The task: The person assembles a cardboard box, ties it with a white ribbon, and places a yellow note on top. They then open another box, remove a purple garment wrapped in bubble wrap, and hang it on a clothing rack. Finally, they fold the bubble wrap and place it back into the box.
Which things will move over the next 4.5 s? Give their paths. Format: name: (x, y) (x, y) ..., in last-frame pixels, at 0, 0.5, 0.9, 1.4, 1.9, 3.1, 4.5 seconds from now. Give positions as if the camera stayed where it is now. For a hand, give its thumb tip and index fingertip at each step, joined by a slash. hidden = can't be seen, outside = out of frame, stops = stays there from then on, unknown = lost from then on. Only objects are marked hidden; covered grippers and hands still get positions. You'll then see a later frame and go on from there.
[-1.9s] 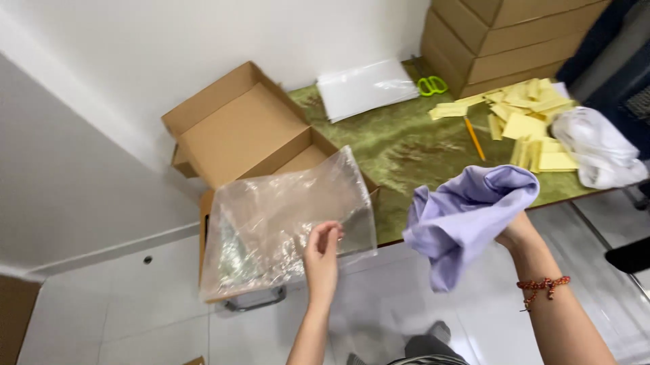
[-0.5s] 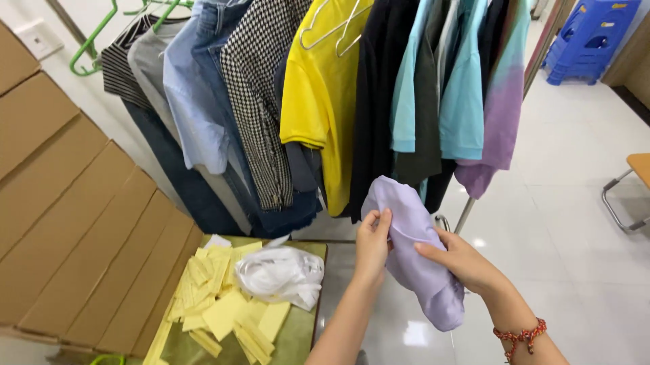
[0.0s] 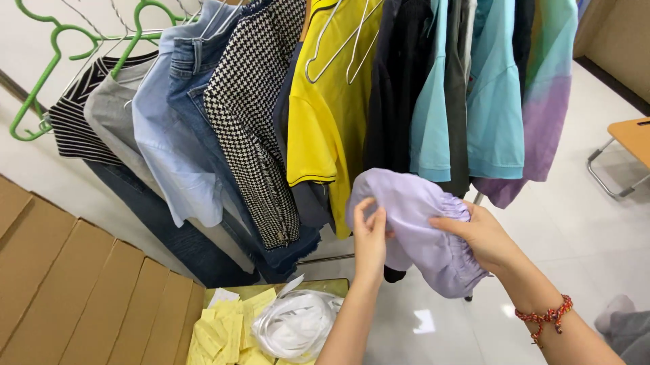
lavender garment: (416, 228) (404, 190) (417, 237) (398, 228) (402, 225) (391, 226) (445, 257)
silver wire hanger: (364, 43) (364, 43) (364, 43) (378, 15) (379, 30) outside (504, 145)
left hand: (382, 208)/(374, 199) (428, 228)/(414, 180) (385, 183)/(385, 180) (381, 176)/(380, 174) (386, 172)/(385, 170) (373, 174)/(373, 173) (471, 184)/(464, 191)
right hand: (427, 225)/(428, 208) (425, 172)/(419, 165) (403, 122)/(392, 101) (357, 61)/(380, 50) (377, 59)/(390, 41) (376, 37)/(366, 55) (558, 169)/(534, 151)

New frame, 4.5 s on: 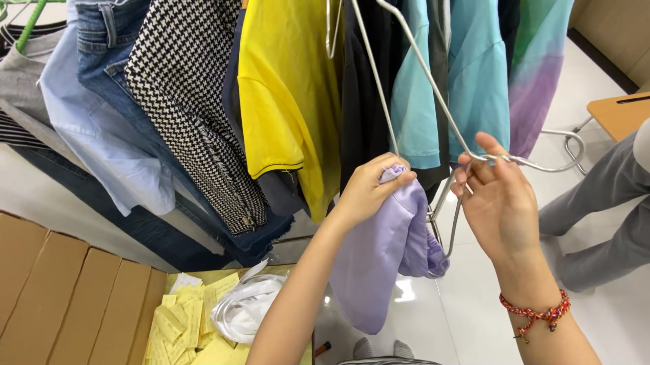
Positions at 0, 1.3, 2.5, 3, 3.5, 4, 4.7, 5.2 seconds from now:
lavender garment: (384, 248) (407, 219) (421, 243) (404, 236) (385, 228) (364, 219) (346, 204) (354, 202)
silver wire hanger: (447, 132) (451, 181) (384, 164) (369, 149) (351, 130) (331, 109) (306, 96) (315, 93)
yellow polo shirt: (287, 96) (287, 96) (287, 96) (287, 96) (292, 75) (302, 59) (283, 56) (287, 55)
navy garment on wooden hanger: (259, 167) (259, 167) (259, 167) (259, 167) (243, 66) (279, 113) (250, 139) (247, 132)
left hand: (413, 173)/(409, 180) (312, 168)/(311, 163) (340, 168)/(339, 166) (312, 137)/(305, 115) (260, 83)/(232, 63) (278, 57)/(265, 55) (245, 51)/(242, 59) (240, 56)/(230, 56)
right hand: (498, 160)/(479, 139) (498, 170)/(492, 196) (506, 247)/(484, 253) unknown

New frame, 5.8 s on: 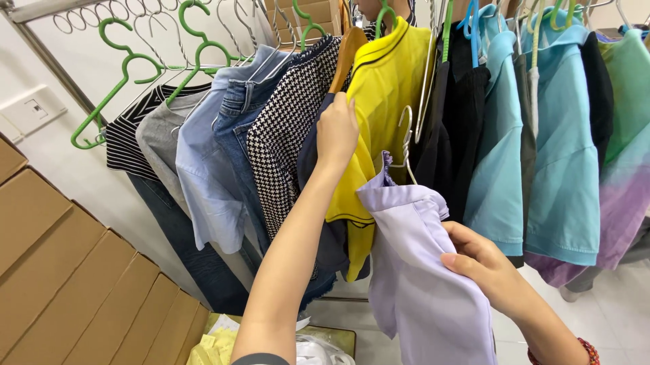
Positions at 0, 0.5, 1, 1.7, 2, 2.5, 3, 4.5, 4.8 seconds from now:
lavender garment: (427, 274) (413, 278) (403, 267) (381, 208) (381, 190) (386, 131) (395, 114) hidden hidden
silver wire hanger: (406, 162) (395, 162) (395, 143) (398, 88) (401, 63) (407, 20) hidden hidden hidden
yellow polo shirt: (381, 122) (368, 136) (364, 130) (350, 130) (351, 146) (356, 159) (364, 148) hidden hidden
navy garment on wooden hanger: (313, 162) (299, 168) (321, 251) (320, 246) (323, 243) (314, 163) (327, 151) hidden hidden
left hand: (352, 101)/(348, 109) (337, 113)/(333, 121) (334, 108)/(330, 113) (324, 105)/(322, 109) (333, 97)/(331, 104) (352, 112)/(345, 113) (365, 165)/(353, 130) outside outside
right hand: (441, 255)/(422, 239) (426, 259)/(410, 244) (410, 249)/(397, 227) (376, 184)/(374, 167) (381, 147)/(378, 132) (382, 97)/(380, 87) (373, 156)/(392, 113) outside outside

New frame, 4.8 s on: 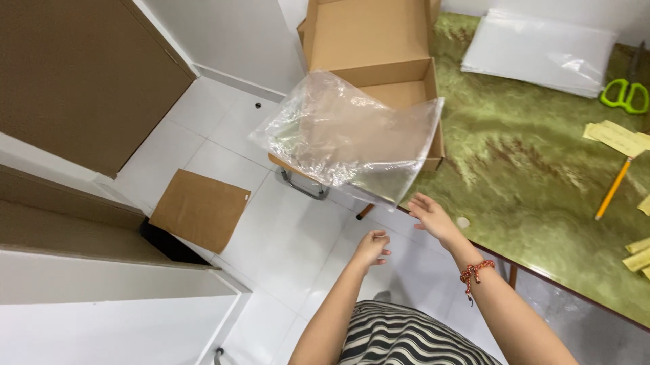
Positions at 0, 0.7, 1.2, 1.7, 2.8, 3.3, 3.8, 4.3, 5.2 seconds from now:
clear plastic bag: (350, 137) (357, 144) (399, 164) (399, 169) (411, 171) (408, 164) (386, 165) (395, 189) (369, 160)
left hand: (390, 238)/(385, 234) (347, 175)/(351, 176) (289, 172)/(297, 168) (315, 169)/(320, 166) (312, 149)/(314, 150) (298, 154)/(302, 152) (257, 168)/(267, 172) (331, 145)/(332, 137) (307, 96)/(313, 102)
right hand: (410, 203)/(418, 195) (420, 172)/(417, 167) (485, 194)/(487, 206) (490, 174)/(489, 173) (490, 130)/(483, 138) (494, 114)/(485, 127) (484, 106)/(481, 114) (389, 141)/(385, 142) (413, 140)/(412, 146)

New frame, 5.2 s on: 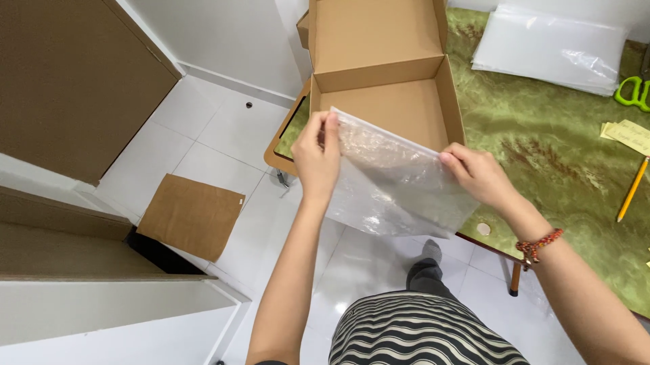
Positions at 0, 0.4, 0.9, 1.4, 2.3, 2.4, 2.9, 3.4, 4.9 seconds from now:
clear plastic bag: (396, 180) (407, 162) (419, 156) (420, 172) (452, 169) (457, 162) (452, 155) (437, 161) (593, 31)
left hand: (334, 116)/(339, 120) (336, 87)/(342, 101) (354, 101)/(342, 94) (354, 158)/(343, 162) (347, 132)/(345, 148) (343, 122)/(345, 139) (371, 128)/(359, 109) (365, 179)/(355, 177) (515, 30)/(499, 19)
right hand: (443, 158)/(441, 163) (504, 128)/(503, 143) (508, 72)/(506, 83) (505, 140)/(493, 158) (567, 152)/(559, 157) (585, 138)/(571, 149) (533, 126)/(540, 111) (503, 127)/(514, 124) outside

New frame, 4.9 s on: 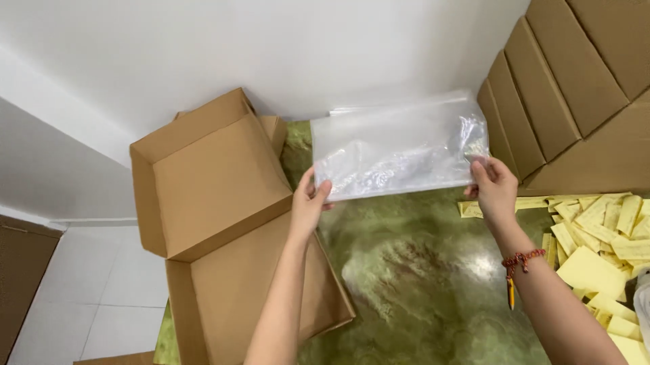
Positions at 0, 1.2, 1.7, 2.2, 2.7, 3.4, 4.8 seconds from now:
plain cardboard box with hinged lid: (234, 233) (234, 233) (234, 233) (239, 225) (239, 222) (192, 269) (185, 318)
left hand: (328, 183)/(314, 166) (333, 178)/(331, 184) (209, 280)/(210, 271) (192, 313)/(185, 303) (193, 300)/(191, 286) (19, 297)/outside outside/(105, 340)
right hand: (475, 167)/(476, 161) (442, 170)/(458, 158) (324, 180)/(329, 180) (279, 161)/(290, 159) (293, 174)/(300, 189) (301, 223)/(304, 224) (309, 315)/(311, 298)

